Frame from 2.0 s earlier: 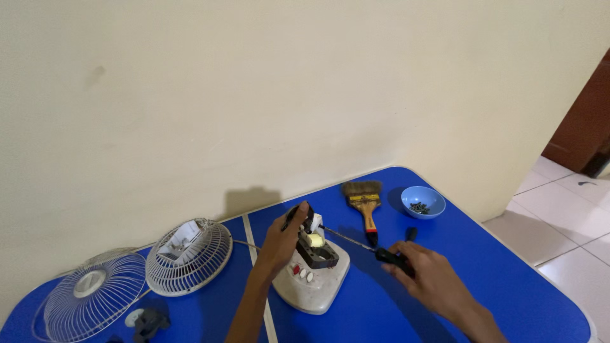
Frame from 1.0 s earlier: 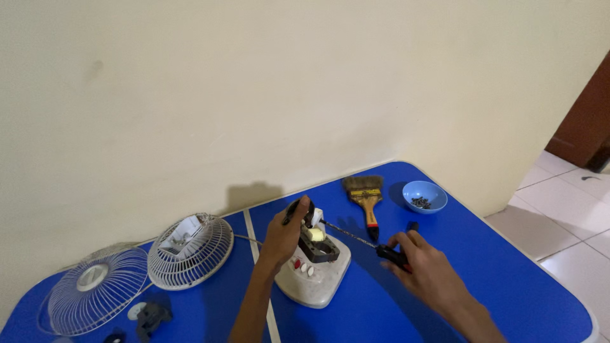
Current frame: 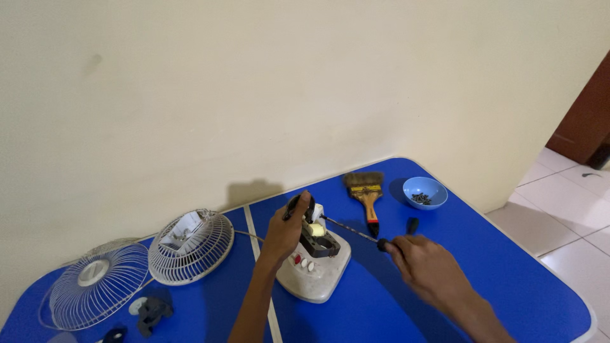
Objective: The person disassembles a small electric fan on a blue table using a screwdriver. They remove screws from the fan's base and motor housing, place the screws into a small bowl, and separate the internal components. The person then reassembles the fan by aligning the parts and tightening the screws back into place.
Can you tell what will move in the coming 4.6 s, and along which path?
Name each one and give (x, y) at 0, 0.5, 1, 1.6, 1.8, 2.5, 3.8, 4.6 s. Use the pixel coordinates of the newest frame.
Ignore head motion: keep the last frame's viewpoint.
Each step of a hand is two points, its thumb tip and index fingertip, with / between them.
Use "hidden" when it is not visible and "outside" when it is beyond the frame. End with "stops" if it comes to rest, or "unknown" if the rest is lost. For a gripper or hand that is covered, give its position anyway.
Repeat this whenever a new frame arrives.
long screwdriver with black and red handle: (383, 245) (385, 245) (385, 246) (386, 247) (385, 246) (382, 242) (387, 244) (392, 269)
right hand: (386, 249)/(395, 246) (388, 254)/(393, 237) (390, 259)/(391, 236) (384, 255)/(392, 234) (386, 255)/(389, 234) (382, 251)/(390, 241) (389, 256)/(392, 233) (391, 275)/(401, 267)

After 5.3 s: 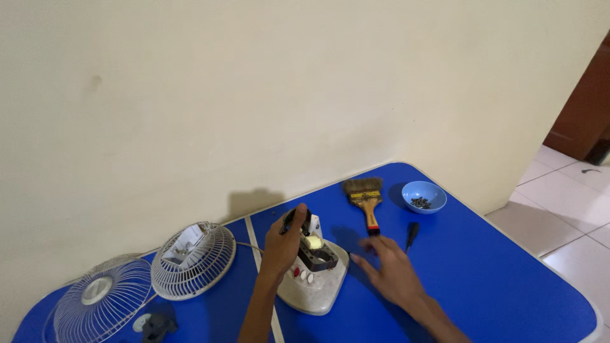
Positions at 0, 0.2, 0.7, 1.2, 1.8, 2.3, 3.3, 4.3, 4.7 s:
right hand: (356, 259)/(364, 245) (327, 230)/(327, 223) (320, 230)/(323, 228) (320, 234)/(323, 227) (325, 236)/(329, 229) (334, 238)/(337, 233) (330, 246)/(326, 227) (333, 247)/(338, 224) (325, 227)/(328, 247)

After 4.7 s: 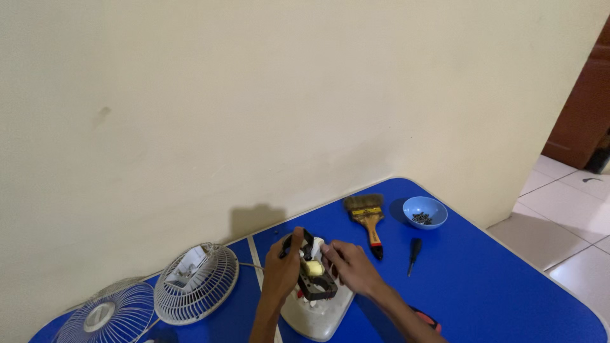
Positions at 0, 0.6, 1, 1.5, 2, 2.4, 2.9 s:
small metal pin: hidden hidden hidden (326, 263) (345, 266) (360, 268) (376, 271)
right hand: (325, 246)/(328, 266) (323, 255)/(328, 258) (323, 257)/(332, 260) (337, 268)/(344, 268) (365, 274)/(365, 269) (372, 274)/(372, 267) (326, 266)/(322, 237)

